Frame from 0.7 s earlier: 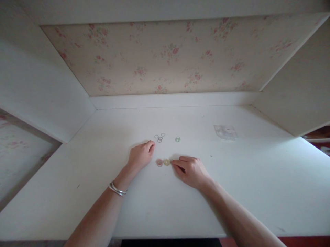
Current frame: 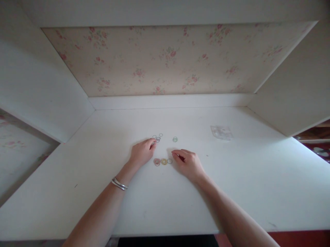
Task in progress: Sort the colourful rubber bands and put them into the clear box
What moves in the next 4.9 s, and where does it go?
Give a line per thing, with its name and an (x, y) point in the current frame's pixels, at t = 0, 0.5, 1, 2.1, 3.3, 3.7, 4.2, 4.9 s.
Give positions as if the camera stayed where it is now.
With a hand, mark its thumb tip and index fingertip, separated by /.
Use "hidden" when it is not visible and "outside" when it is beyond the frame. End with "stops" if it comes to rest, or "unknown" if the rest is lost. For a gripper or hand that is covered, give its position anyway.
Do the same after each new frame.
black rubber band: (157, 141) (157, 144) (160, 149) (171, 162) (171, 162) hidden hidden hidden
black rubber band: hidden hidden hidden hidden (158, 142) (169, 160) stops
left hand: (155, 144)/(156, 142) (156, 146)/(157, 147) (159, 148)/(159, 151) (159, 147)/(159, 148) (145, 145)/(146, 146) (145, 145)/(145, 146) (146, 145)/(145, 146) (156, 149)/(157, 150)
right hand: (175, 154)/(171, 154) (176, 153)/(171, 153) (177, 153)/(171, 153) (178, 152)/(173, 152) (160, 144)/(158, 145) (174, 162)/(170, 161) (174, 164)/(170, 164) (181, 154)/(177, 154)

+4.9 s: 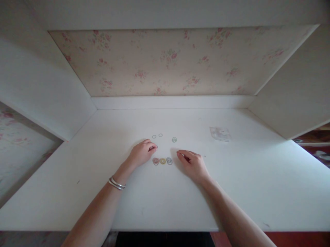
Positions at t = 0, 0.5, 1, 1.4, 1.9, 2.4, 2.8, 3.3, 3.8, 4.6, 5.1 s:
black rubber band: (156, 146) (163, 150) (170, 159) (170, 161) hidden hidden hidden hidden hidden hidden hidden
black rubber band: (160, 135) (160, 135) (160, 135) (160, 135) (160, 135) (164, 138) (168, 148) (170, 161) (168, 161) hidden hidden
black rubber band: (154, 137) (154, 137) (154, 137) (154, 137) (154, 137) (154, 137) (154, 137) (154, 137) (154, 137) (156, 139) (169, 155)
left hand: (156, 148)/(157, 150) (163, 150)/(164, 152) (171, 160)/(172, 164) (149, 145)/(149, 145) (146, 146)/(147, 147) (148, 147)/(149, 149) (148, 148)/(150, 149) (149, 149)/(150, 149) (149, 149)/(150, 150) (155, 140)/(156, 141) (169, 156)/(169, 157)
right hand: (180, 154)/(176, 154) (181, 154)/(176, 154) (181, 154)/(177, 155) (180, 154)/(177, 154) (166, 143)/(165, 141) (166, 139)/(165, 142) (170, 148)/(169, 150) (175, 161)/(171, 162) (177, 157)/(172, 158) (183, 146)/(180, 147) (183, 147)/(179, 148)

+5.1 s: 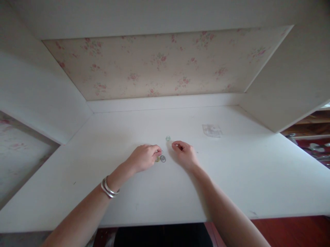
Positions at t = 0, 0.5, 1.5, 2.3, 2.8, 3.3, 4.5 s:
green rubber band: hidden (168, 139) (167, 139) (166, 151) (166, 158) stops
green rubber band: hidden hidden hidden (168, 139) (168, 139) (168, 139) (171, 157)
left hand: (161, 153)/(161, 154) (163, 156)/(163, 159) (144, 149)/(145, 151) (144, 149)/(145, 151) (145, 150)/(145, 151) (160, 148)/(161, 150) (166, 157)/(169, 159)
right hand: (174, 145)/(172, 146) (174, 146)/(171, 147) (168, 141)/(168, 141) (168, 150)/(166, 153) (169, 157)/(168, 162) (178, 137)/(176, 139) (178, 139)/(176, 140)

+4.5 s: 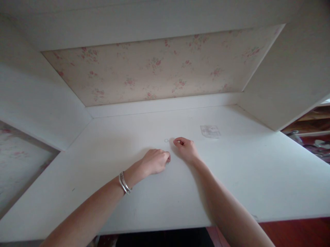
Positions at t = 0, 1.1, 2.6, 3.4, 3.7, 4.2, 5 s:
green rubber band: (166, 140) (166, 140) (170, 149) (167, 160) (167, 160) (166, 160) hidden
clear compartment box: (210, 132) (210, 132) (210, 132) (210, 132) (210, 132) (210, 132) (203, 129)
clear box lid: (210, 130) (210, 130) (210, 130) (210, 130) (210, 130) (210, 130) (204, 128)
left hand: (164, 161)/(167, 163) (164, 162)/(165, 166) (141, 152)/(141, 153) stops
right hand: (176, 141)/(174, 142) (175, 142)/(173, 143) (170, 150)/(170, 152) (169, 159)/(170, 163) (168, 159)/(170, 162) (175, 145)/(175, 147) (196, 131)/(201, 124)

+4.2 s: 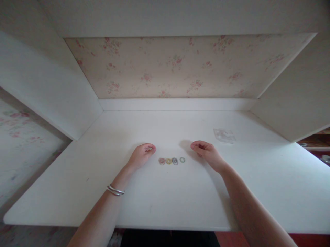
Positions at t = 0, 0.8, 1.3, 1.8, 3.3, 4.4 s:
clear compartment box: (224, 137) (218, 132) (159, 140) (159, 138) (163, 138) (165, 143)
clear box lid: (224, 134) (218, 131) (160, 137) (160, 135) (195, 134) (198, 140)
left hand: (156, 149)/(156, 149) (155, 150)/(156, 151) (161, 151)/(154, 136) (163, 145)/(157, 134) (165, 147)/(160, 133) (165, 153)/(161, 139)
right hand: (192, 146)/(191, 148) (212, 134)/(216, 127) (161, 144)/(164, 132) (159, 141)/(165, 131) (208, 138)/(207, 136) (201, 144)/(204, 142)

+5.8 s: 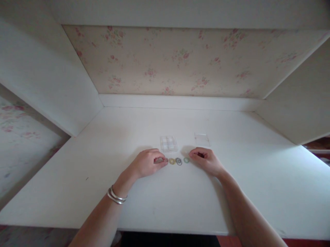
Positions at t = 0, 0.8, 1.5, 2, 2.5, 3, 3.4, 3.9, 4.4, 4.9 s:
red rubber band: (166, 161) (166, 160) (165, 138) stops
red rubber band: hidden hidden hidden hidden (165, 161) (164, 161) (169, 148) (166, 139) stops
left hand: (167, 163)/(166, 162) (165, 158)/(168, 159) (165, 138)/(167, 139) (156, 146)/(158, 146) (160, 154)/(162, 154) (159, 154)/(163, 155) (162, 157)/(165, 160) (164, 164)/(168, 163) (164, 163)/(165, 166) (165, 162)/(165, 165)
right hand: (190, 154)/(189, 157) (189, 154)/(188, 157) (191, 151)/(190, 155) (189, 153)/(188, 156) (172, 164)/(168, 161) (168, 162)/(164, 161) (171, 150)/(168, 150) (168, 138)/(166, 138) (174, 142)/(171, 142) (175, 150)/(171, 152)

